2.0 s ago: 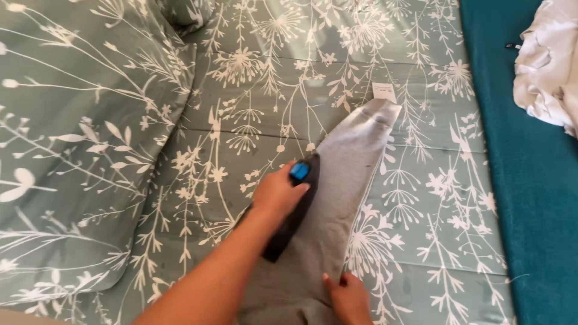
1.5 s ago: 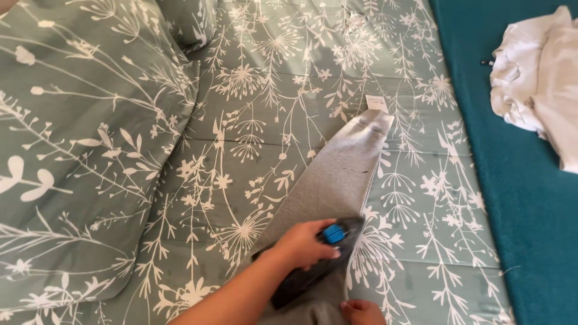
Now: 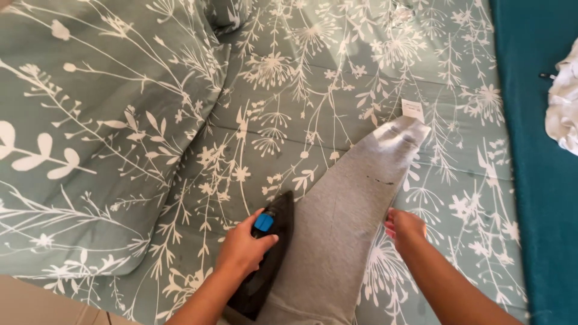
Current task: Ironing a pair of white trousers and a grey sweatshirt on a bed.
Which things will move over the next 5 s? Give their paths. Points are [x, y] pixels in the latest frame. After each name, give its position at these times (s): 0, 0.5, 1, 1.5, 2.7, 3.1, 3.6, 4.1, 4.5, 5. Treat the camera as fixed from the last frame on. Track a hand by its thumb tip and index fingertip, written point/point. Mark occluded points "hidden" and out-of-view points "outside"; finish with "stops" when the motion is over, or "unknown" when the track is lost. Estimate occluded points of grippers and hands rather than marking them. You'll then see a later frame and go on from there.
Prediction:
black iron with blue buttons: [266, 253] [358, 158] [379, 171] [258, 282] [163, 244] [144, 315] stops
grey sweatshirt: [330, 235] [347, 221] [339, 239] [339, 239] outside outside outside hidden outside outside
left hand: [278, 241]/[266, 206] [375, 140]/[363, 122] [406, 164]/[398, 141] [279, 283]/[286, 242] [190, 284]/[183, 269] outside unknown
right hand: [391, 208]/[391, 211] [389, 182]/[387, 180] [417, 219]/[415, 218] [395, 255]/[392, 249] outside unknown

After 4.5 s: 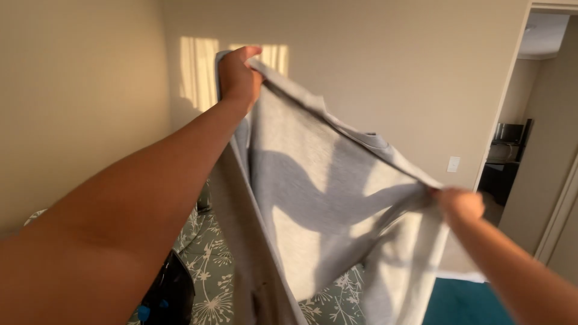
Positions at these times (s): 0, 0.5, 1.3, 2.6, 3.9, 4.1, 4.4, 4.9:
black iron with blue buttons: [169, 292] [169, 292] [169, 292] [169, 292] [258, 260] [256, 241] [263, 231] [278, 233]
grey sweatshirt: [325, 203] [322, 202] [317, 225] [286, 304] [292, 277] [288, 270] [284, 265] [293, 269]
left hand: [255, 62]/[259, 49] [219, 90]/[213, 94] [244, 134]/[237, 135] outside [257, 275]/[246, 269] [253, 246]/[249, 244] [264, 234]/[263, 233] [280, 241]/[275, 235]
right hand: [424, 196]/[435, 196] [437, 115]/[452, 122] [406, 153]/[412, 152] outside [354, 287]/[358, 293] [361, 273]/[367, 276] [375, 256]/[385, 252] [363, 238]/[367, 237]

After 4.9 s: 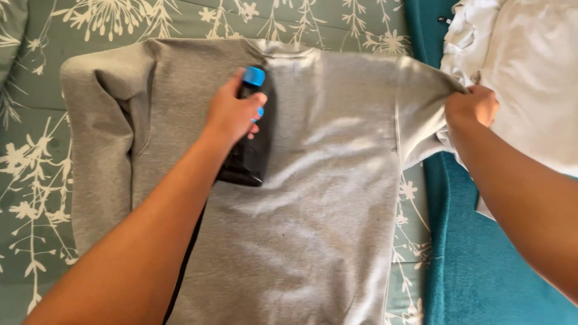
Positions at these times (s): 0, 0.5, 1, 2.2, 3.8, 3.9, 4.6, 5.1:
black iron with blue buttons: [249, 126] [178, 290] [298, 321] outside outside outside outside [306, 214]
grey sweatshirt: [284, 194] [275, 238] [250, 293] outside outside outside [257, 275] [256, 274]
left hand: [262, 102]/[248, 74] [193, 261]/[189, 226] [331, 314]/[336, 278] outside outside/[220, 284] [245, 322]/[224, 272] [347, 316]/[339, 266] [327, 188]/[305, 161]
right hand: [447, 96]/[455, 93] [384, 287]/[394, 301] [392, 306]/[394, 316] outside outside [341, 310]/[336, 308] [437, 291]/[433, 286] [420, 232]/[458, 206]

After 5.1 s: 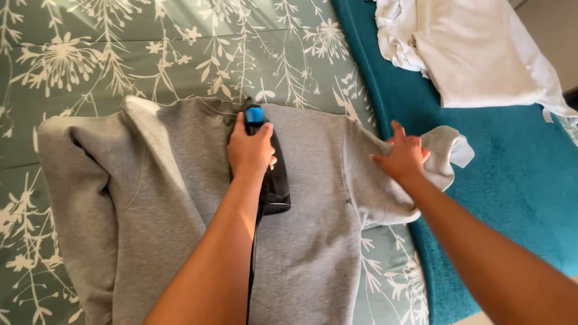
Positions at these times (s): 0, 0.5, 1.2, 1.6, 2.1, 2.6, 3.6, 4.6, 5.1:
black iron with blue buttons: [265, 161] [296, 280] outside outside outside outside outside hidden hidden
left hand: [273, 126]/[250, 111] [324, 255]/[327, 220] outside/[313, 320] outside/[332, 303] outside outside outside unknown
right hand: [373, 155]/[397, 123] [364, 264]/[376, 264] outside outside outside outside outside unknown

